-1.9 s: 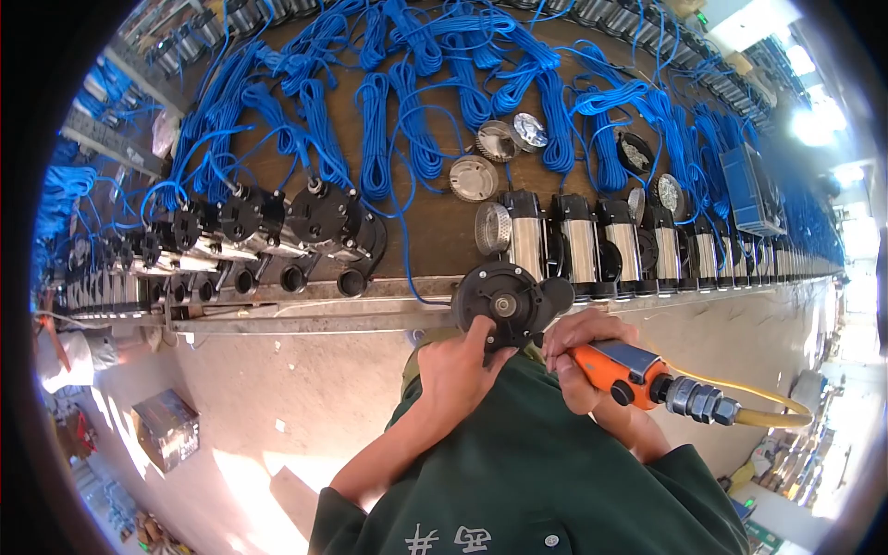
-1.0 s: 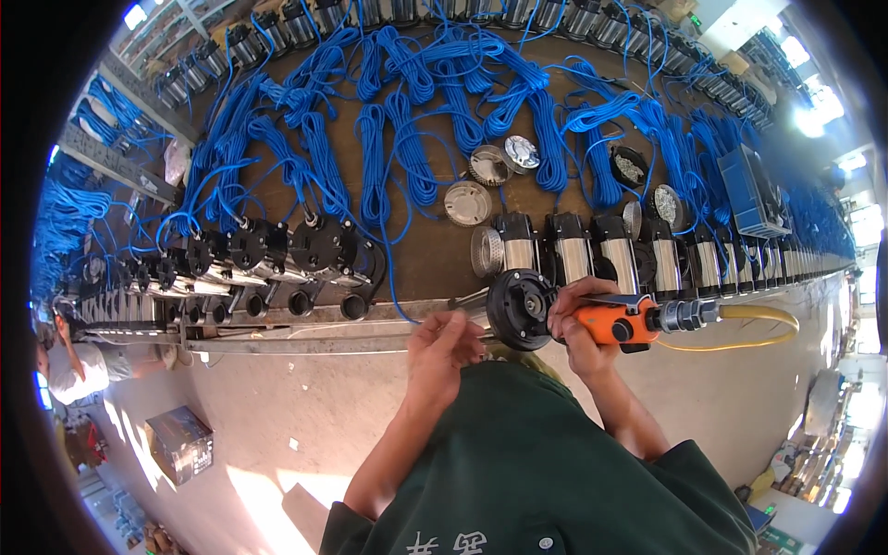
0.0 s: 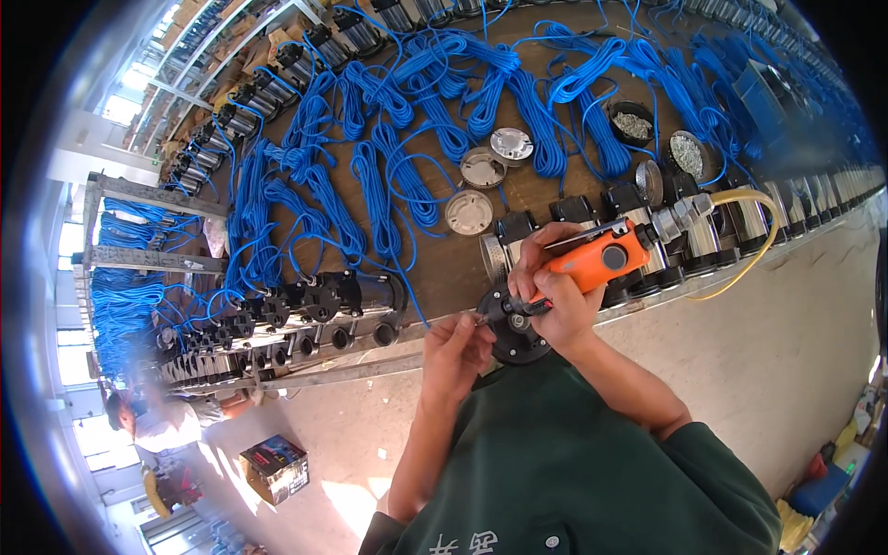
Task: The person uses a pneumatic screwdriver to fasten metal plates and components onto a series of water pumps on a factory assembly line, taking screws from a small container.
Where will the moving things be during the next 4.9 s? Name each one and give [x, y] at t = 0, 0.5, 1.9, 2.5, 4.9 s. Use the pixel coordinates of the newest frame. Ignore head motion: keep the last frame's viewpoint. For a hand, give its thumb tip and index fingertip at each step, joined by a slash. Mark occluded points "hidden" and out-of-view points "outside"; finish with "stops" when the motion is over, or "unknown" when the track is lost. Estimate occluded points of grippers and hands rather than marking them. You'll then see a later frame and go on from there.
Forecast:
orange pneumatic screwdriver: [597, 261] [584, 278] [669, 291] [658, 298] [716, 290]
left hand: [464, 314]/[480, 322] [494, 339]/[493, 323] [493, 316]/[511, 318] [551, 340]/[558, 314] outside
right hand: [541, 278]/[540, 239] [529, 296]/[529, 260] [610, 299]/[615, 249] [612, 298]/[624, 267] [687, 287]/[695, 251]

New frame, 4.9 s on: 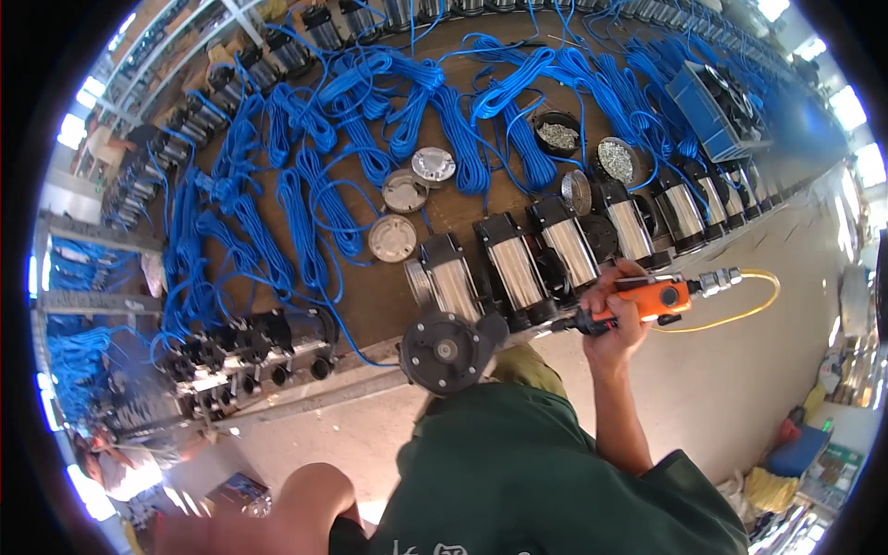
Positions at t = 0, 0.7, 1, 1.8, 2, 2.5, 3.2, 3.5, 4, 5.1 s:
orange pneumatic screwdriver: [648, 300] [662, 318] [641, 303] [638, 313] [637, 310] [638, 305] [676, 338] [696, 329] [695, 317] [678, 287]
steel and black water pump: [447, 351] [447, 351] [447, 351] [465, 349] stops
round steel strainer plate: [393, 237] [361, 252] [440, 359] [458, 351] [462, 350] stops
handful of small screws: hidden hidden hidden hidden hidden hidden hidden [534, 133] [538, 133] [463, 299]
right hand: [616, 300]/[623, 263] [640, 312]/[646, 291] [618, 301]/[622, 278] [614, 311]/[617, 292] [612, 310]/[615, 292] [612, 307]/[614, 288] [656, 335]/[658, 323] [683, 323]/[683, 315] [681, 312]/[682, 302] [622, 289]/[647, 234]

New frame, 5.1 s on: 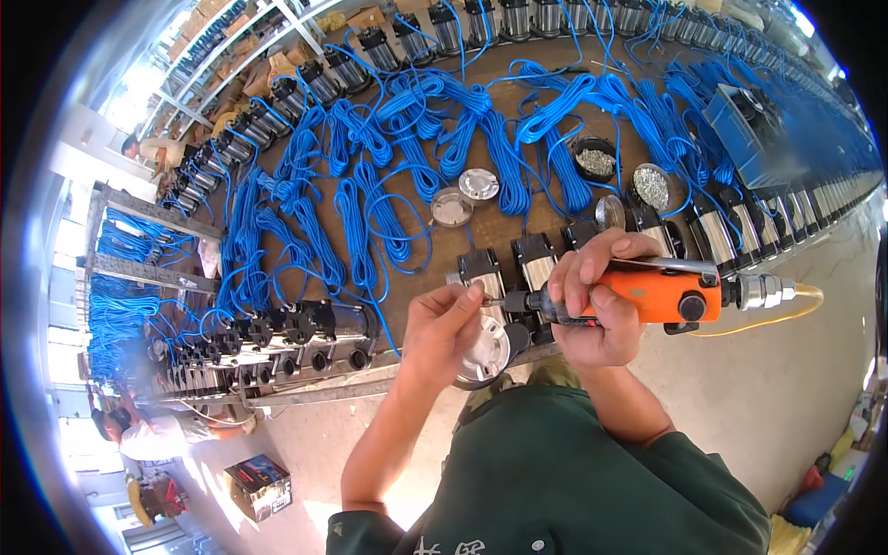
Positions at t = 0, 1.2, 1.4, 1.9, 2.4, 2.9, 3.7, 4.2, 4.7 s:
orange pneumatic screwdriver: [652, 296] [557, 290] [557, 285] [554, 287] [557, 291] [551, 298] [571, 304] [555, 319] [551, 317]
steel and black water pump: [488, 350] [480, 349] [479, 348] [475, 348] [476, 347] [476, 346] [463, 349] stops
handful of small screws: [480, 301] hidden hidden hidden hidden hidden [400, 359] [438, 353] [440, 350]
left hand: [471, 287]/[483, 301] [491, 383]/[450, 319] [488, 381]/[450, 319] [482, 382]/[449, 320] [480, 382]/[449, 320] [481, 383]/[450, 319] [393, 359]/[401, 347] [418, 347]/[435, 346] [427, 341]/[445, 346]
right hand: [599, 294]/[625, 247] [509, 301]/[510, 276] [508, 297]/[509, 277] [507, 296]/[507, 278] [508, 297]/[509, 281] [504, 303]/[504, 290] [511, 310]/[525, 272] [493, 333]/[508, 292] [492, 329]/[505, 291]

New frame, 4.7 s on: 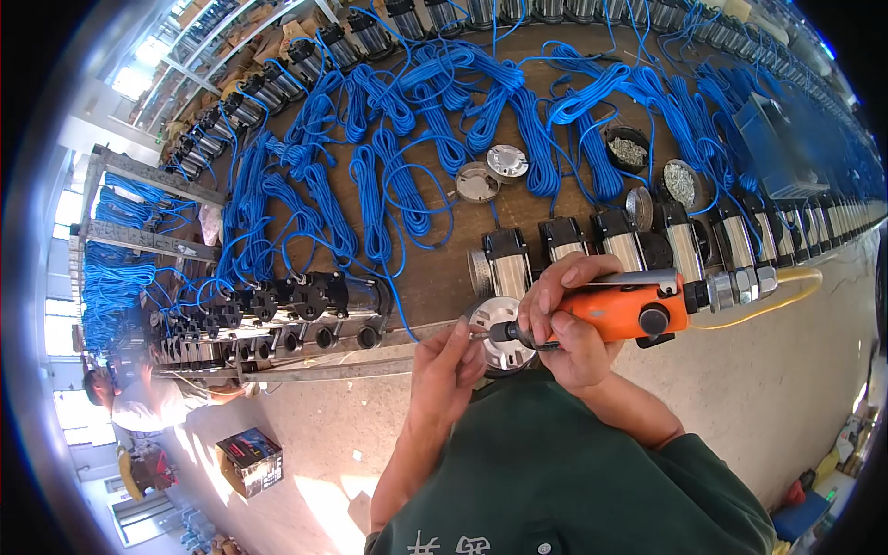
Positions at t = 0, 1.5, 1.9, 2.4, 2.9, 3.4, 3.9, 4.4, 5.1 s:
orange pneumatic screwdriver: [623, 311] [626, 299] [642, 315] [634, 337] [598, 354] [699, 301] [671, 268] [668, 253] [668, 253]
steel and black water pump: [499, 336] [499, 336] [499, 336] [497, 334] [493, 335] [519, 331] [532, 330] [414, 349] [377, 280]
round steel strainer plate: [502, 333] [502, 333] [502, 333] [501, 331] [500, 332] [503, 331] [519, 337] [402, 390] hidden
left hand: [459, 326]/[478, 332] [447, 322]/[461, 323] [475, 321]/[487, 335] [518, 380]/[520, 356] [516, 379]/[511, 342] [511, 372]/[498, 333] [519, 365]/[515, 306] [451, 397]/[374, 358] [425, 319]/[428, 326]
right hand: [557, 320]/[574, 278] [558, 307]/[576, 257] [585, 323]/[598, 281] [586, 343]/[601, 312] [539, 355]/[550, 334] [650, 299]/[648, 268] [660, 252]/[658, 255] [454, 288]/[433, 310] [409, 303]/[409, 250]

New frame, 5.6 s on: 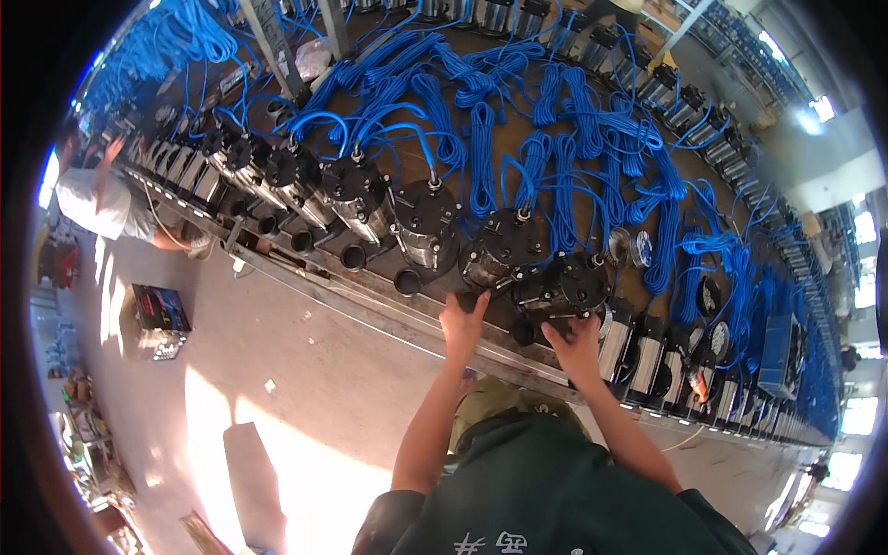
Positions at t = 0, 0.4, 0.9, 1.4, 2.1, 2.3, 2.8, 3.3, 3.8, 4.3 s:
round steel strainer plate: [619, 248] [619, 248] [619, 248] [619, 248] [619, 248] [619, 248] [610, 247] [688, 323] [696, 314] [696, 314]
round steel strainer plate: [642, 248] [642, 248] [642, 248] [642, 248] [642, 248] [642, 248] [637, 243] [749, 343] [750, 347] hidden
round steel strainer plate: [595, 319] [595, 319] [600, 304] [665, 256] [656, 237] [634, 240] [608, 240] [679, 316] [670, 298] [670, 298]
black round pump cover: hidden hidden [622, 364] [690, 317] [641, 349] [653, 323] hidden hidden hidden hidden
left hand: [486, 293]/[465, 296] [491, 350]/[479, 342] [600, 325]/[587, 319] [652, 273]/[650, 261] [644, 255]/[635, 245] [623, 260]/[616, 250] [599, 238]/[593, 230] [671, 301]/[664, 295] [634, 299]/[624, 289] [543, 365]/[540, 363]
right hand: [547, 328]/[573, 310] [604, 388]/[615, 375] [621, 355]/[634, 350] [692, 325]/[696, 327] [639, 352]/[645, 354] [637, 333]/[645, 332] [630, 271]/[652, 235] [733, 348]/[755, 346] [751, 338]/[743, 349] [646, 361]/[661, 338]

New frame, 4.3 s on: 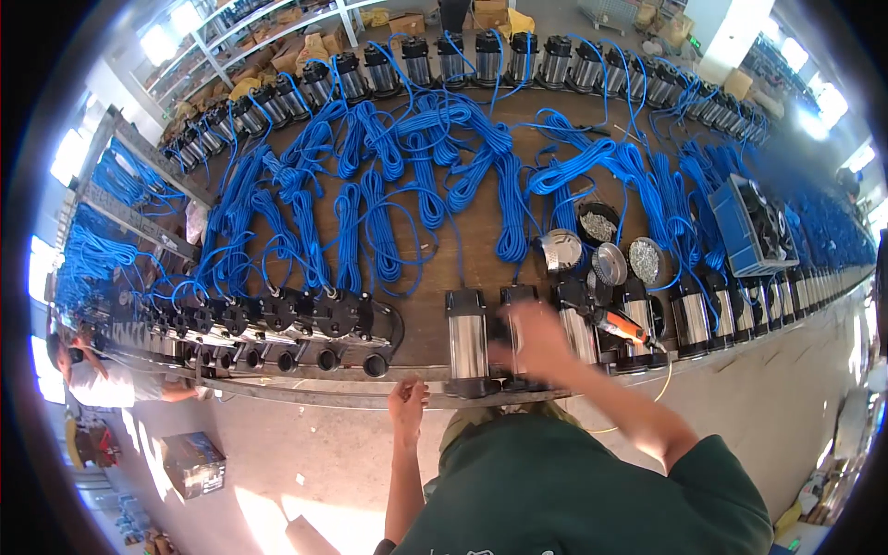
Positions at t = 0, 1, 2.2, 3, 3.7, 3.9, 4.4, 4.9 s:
steel and black water pump: [468, 344] [500, 407] [487, 393] [493, 394] [495, 393] [495, 394] [507, 385] [509, 377]
black round pump cover: hidden hidden [448, 328] [487, 392] [488, 390] [487, 392] [496, 388] [495, 383]
left hand: [418, 383]/[420, 382] [442, 381]/[450, 387] [421, 334]/[447, 315] [509, 417]/[466, 370] [508, 417]/[479, 372] [506, 418]/[479, 374] [514, 426]/[466, 372] [457, 415]/[428, 393]
right hand: [502, 342]/[516, 308] [554, 381]/[545, 379] [629, 328]/[616, 328] [578, 338]/[576, 335] [538, 397]/[532, 372] [537, 397]/[530, 372] [619, 276]/[617, 271] [638, 272]/[644, 261]

